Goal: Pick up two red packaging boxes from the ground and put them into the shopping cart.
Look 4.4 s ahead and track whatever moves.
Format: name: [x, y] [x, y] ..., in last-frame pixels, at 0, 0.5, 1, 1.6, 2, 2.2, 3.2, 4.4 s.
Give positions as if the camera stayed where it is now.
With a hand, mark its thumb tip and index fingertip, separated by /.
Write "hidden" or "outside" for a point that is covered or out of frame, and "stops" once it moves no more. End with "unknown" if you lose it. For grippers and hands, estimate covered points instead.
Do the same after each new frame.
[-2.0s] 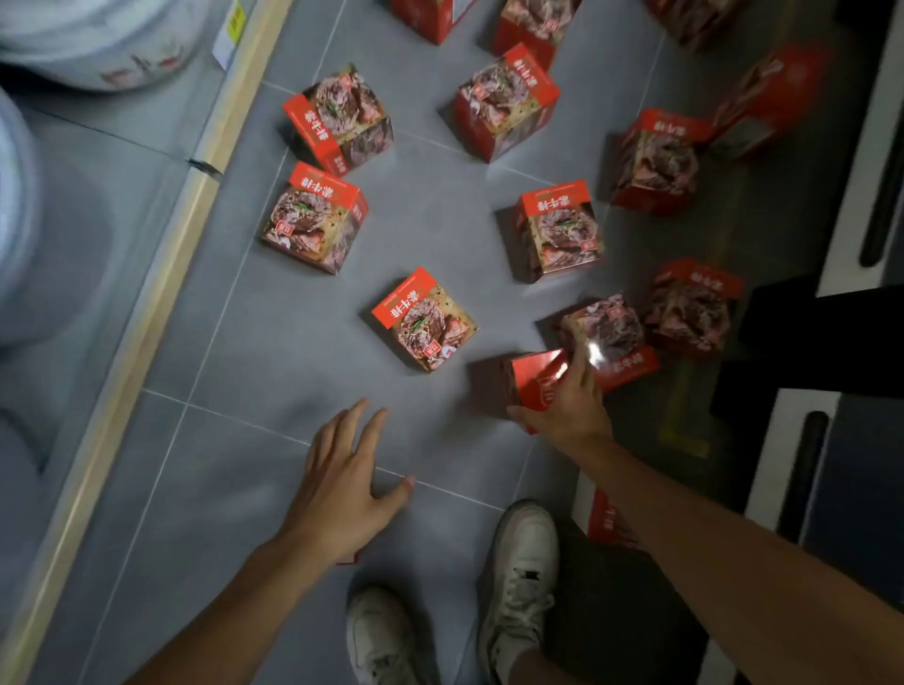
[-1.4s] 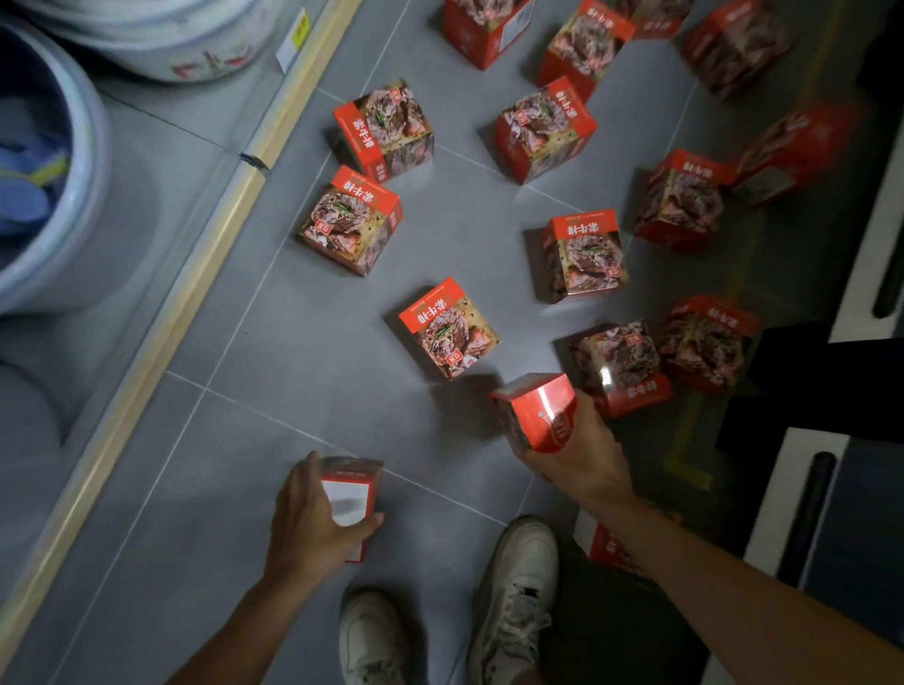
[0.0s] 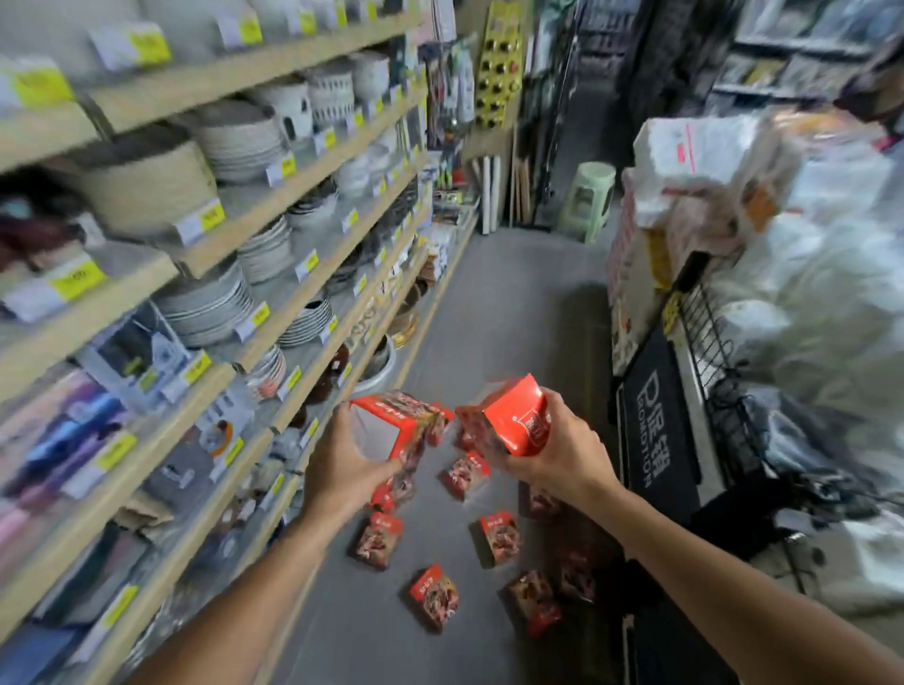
red packaging box: [506, 419] [489, 375] [392, 327] outside hidden hidden hidden outside
red packaging box: [398, 431] [316, 393] [145, 436] hidden hidden hidden hidden hidden
left hand: [408, 461]/[365, 416] [338, 427]/[265, 347] [200, 469]/[32, 378] unknown
right hand: [491, 456]/[531, 398] [484, 444]/[532, 332] [409, 425]/[443, 255] outside unknown

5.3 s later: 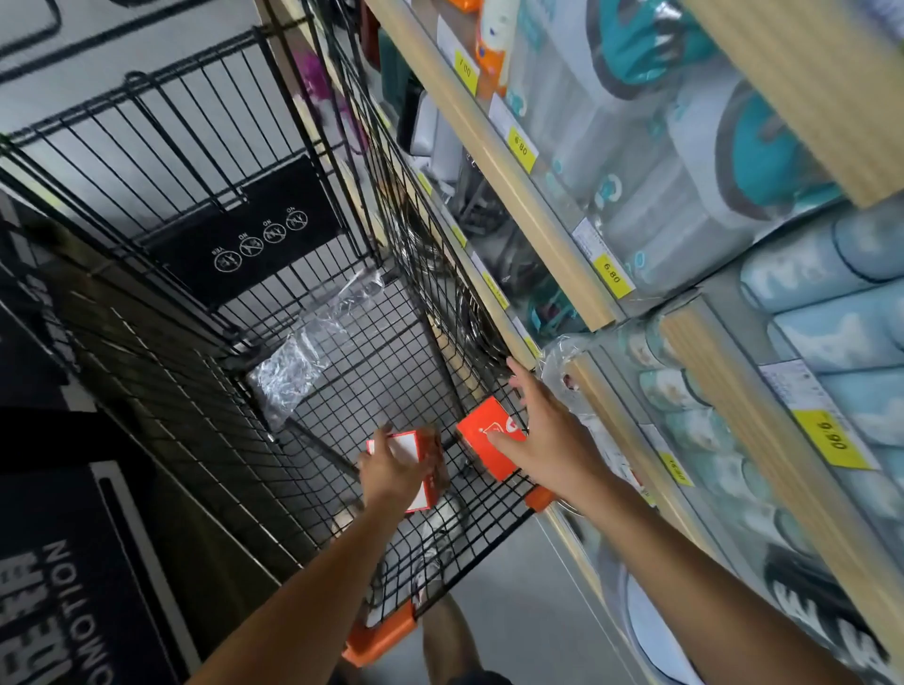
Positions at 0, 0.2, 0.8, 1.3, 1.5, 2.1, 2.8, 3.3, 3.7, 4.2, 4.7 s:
red packaging box: [407, 468] [436, 474] [463, 468] [454, 481] [454, 481] [454, 481] hidden hidden hidden hidden hidden
left hand: [435, 462]/[392, 428] [461, 465]/[420, 439] [458, 445]/[424, 428] [399, 331]/[398, 236] [377, 299]/[412, 152] unknown
right hand: [488, 431]/[511, 352] [496, 421]/[515, 347] [491, 411]/[508, 346] [493, 347]/[528, 271] [532, 351]/[590, 246] unknown

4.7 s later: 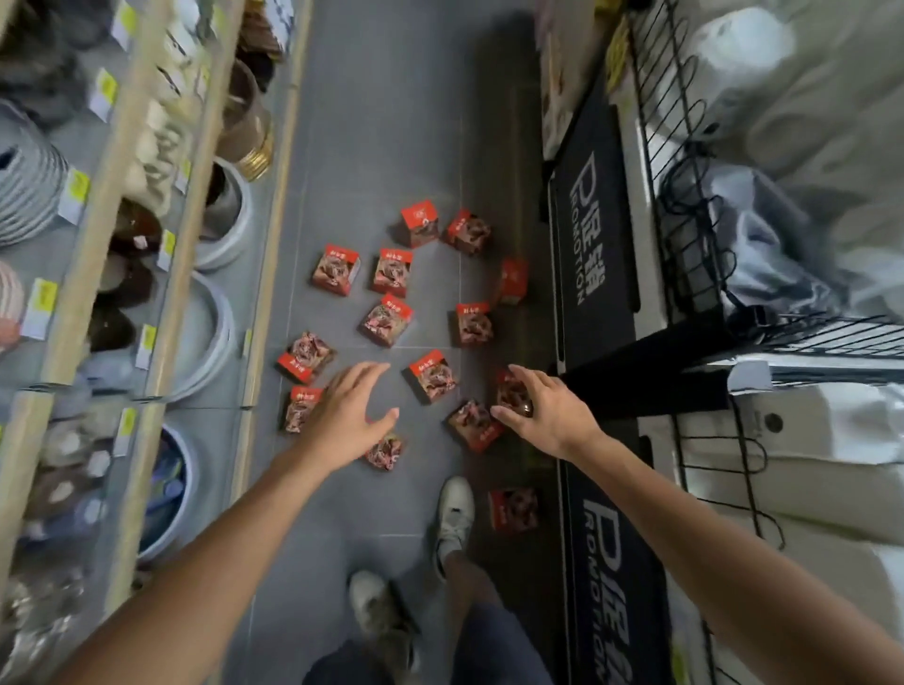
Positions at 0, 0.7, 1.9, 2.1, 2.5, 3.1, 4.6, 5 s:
red packaging box: [475, 424] [475, 424] [450, 420] [439, 416] [426, 414] [428, 410] hidden hidden
red packaging box: [384, 451] [384, 451] [384, 451] [379, 446] [380, 450] [384, 440] outside hidden
left hand: [394, 410]/[384, 366] [413, 429]/[404, 408] [372, 448]/[356, 437] [373, 446]/[357, 452] [388, 441]/[378, 452] [391, 434]/[373, 440] outside unknown
right hand: [493, 406]/[514, 364] [465, 428]/[480, 398] [440, 438]/[462, 398] [429, 437]/[450, 395] [419, 435]/[437, 394] [420, 432]/[440, 389] unknown

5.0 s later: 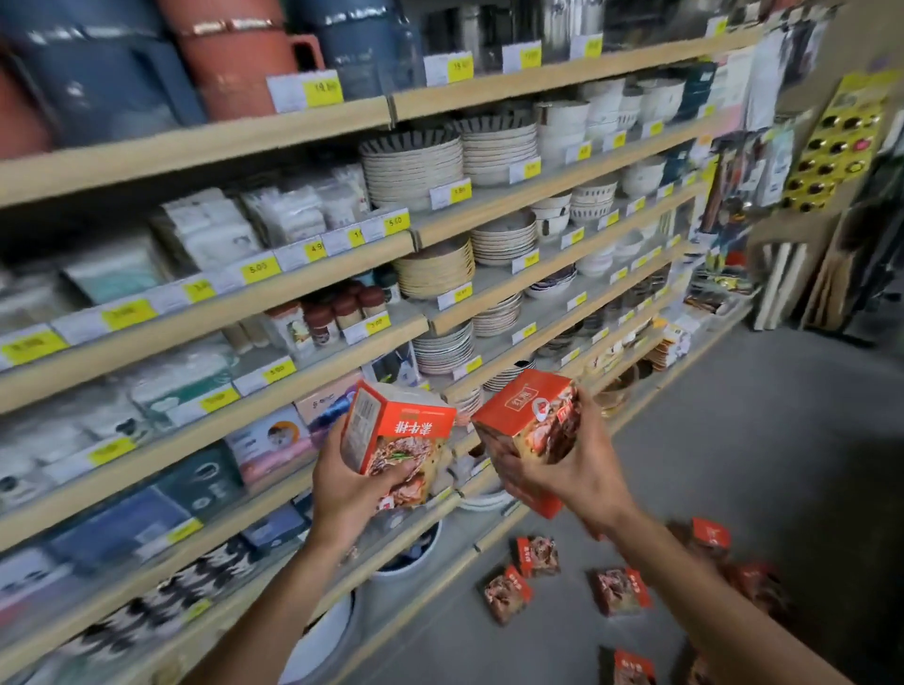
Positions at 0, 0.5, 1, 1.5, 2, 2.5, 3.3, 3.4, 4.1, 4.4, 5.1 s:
red packaging box: [528, 429] [230, 559] outside outside outside outside outside outside outside outside outside
red packaging box: [397, 443] [37, 675] outside hidden outside outside outside outside outside outside outside
left hand: [417, 468]/[365, 415] outside outside unknown
right hand: [502, 469]/[559, 386] [156, 667]/[219, 503] outside outside outside outside outside outside outside outside outside

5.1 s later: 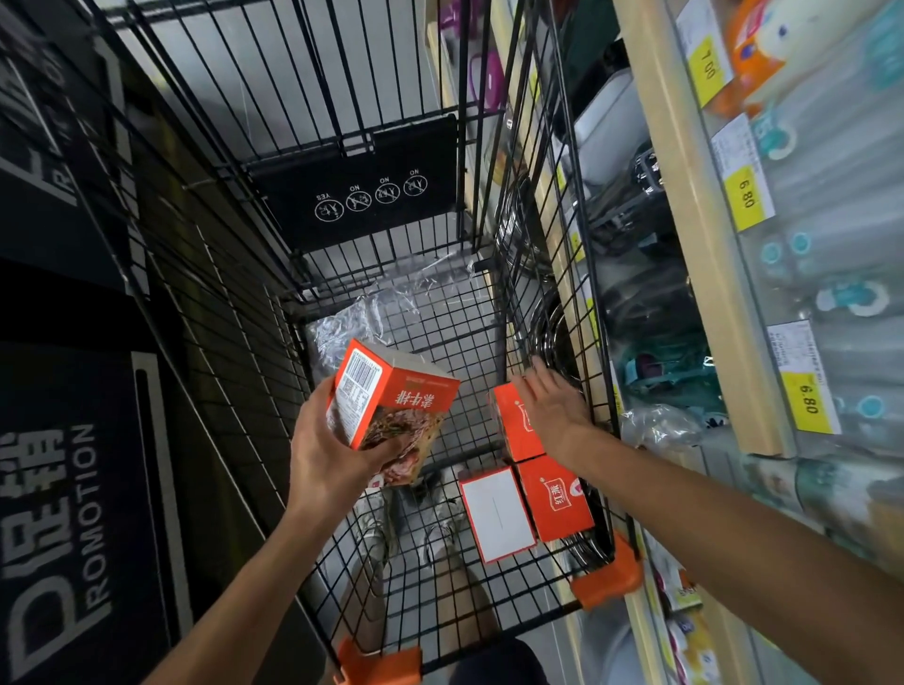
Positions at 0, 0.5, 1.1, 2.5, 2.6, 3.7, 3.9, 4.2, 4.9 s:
red packaging box: [394, 411] [411, 427] [436, 448] [480, 484] [480, 484] hidden hidden hidden hidden
left hand: [405, 443]/[338, 377] [425, 447]/[376, 394] [450, 422]/[430, 406] [412, 376]/[413, 284] [402, 414]/[420, 281] unknown
right hand: [563, 424]/[514, 364] [532, 445]/[502, 359] [529, 422]/[521, 338] [506, 407]/[512, 298] [527, 426]/[544, 305] unknown

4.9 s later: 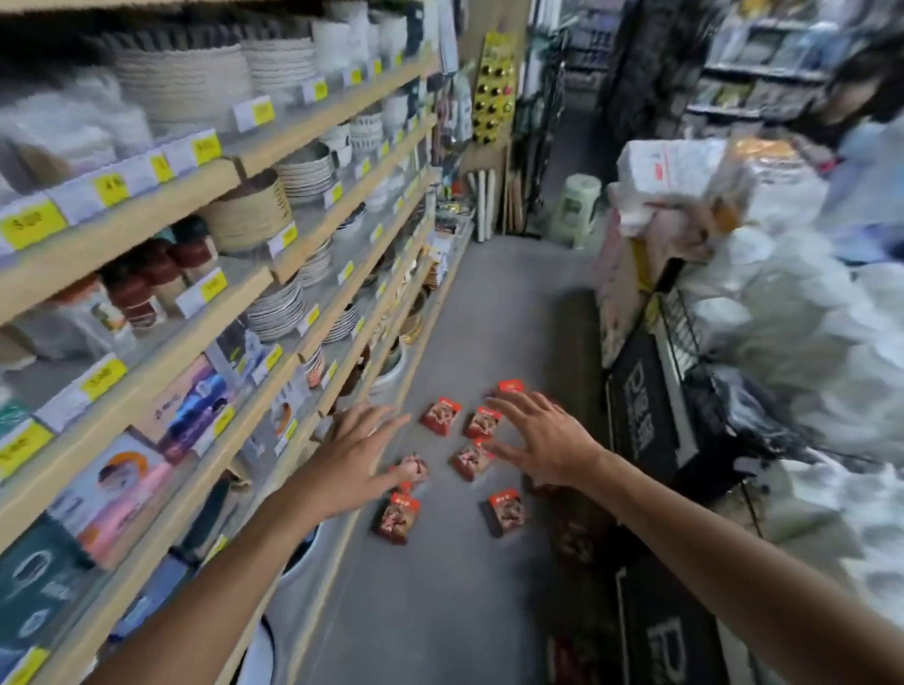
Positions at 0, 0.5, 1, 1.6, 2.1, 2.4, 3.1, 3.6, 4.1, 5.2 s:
red packaging box: [506, 511] [506, 511] [506, 511] [506, 511] [506, 511] [506, 511] [506, 511] [507, 505] [520, 479] [529, 442]
red packaging box: [473, 459] [473, 459] [473, 459] [473, 459] [473, 459] [473, 459] [473, 459] [473, 459] [476, 459] [482, 439]
left hand: [415, 466]/[406, 413] [496, 463]/[503, 419] [524, 393]/[526, 362] [510, 374]/[509, 355] [498, 409]/[494, 403] [497, 444]/[493, 438] [482, 492]/[480, 484] [478, 488]/[474, 482] [480, 474]/[457, 453] [493, 445]/[471, 424]
right hand: [485, 438]/[487, 399] [581, 474]/[598, 435] [591, 404]/[604, 377] [568, 384]/[577, 370] [544, 423]/[555, 420] [531, 462]/[543, 461] [500, 506]/[511, 500] [503, 506]/[520, 493] [516, 478]/[531, 469] [524, 446]/[540, 429]

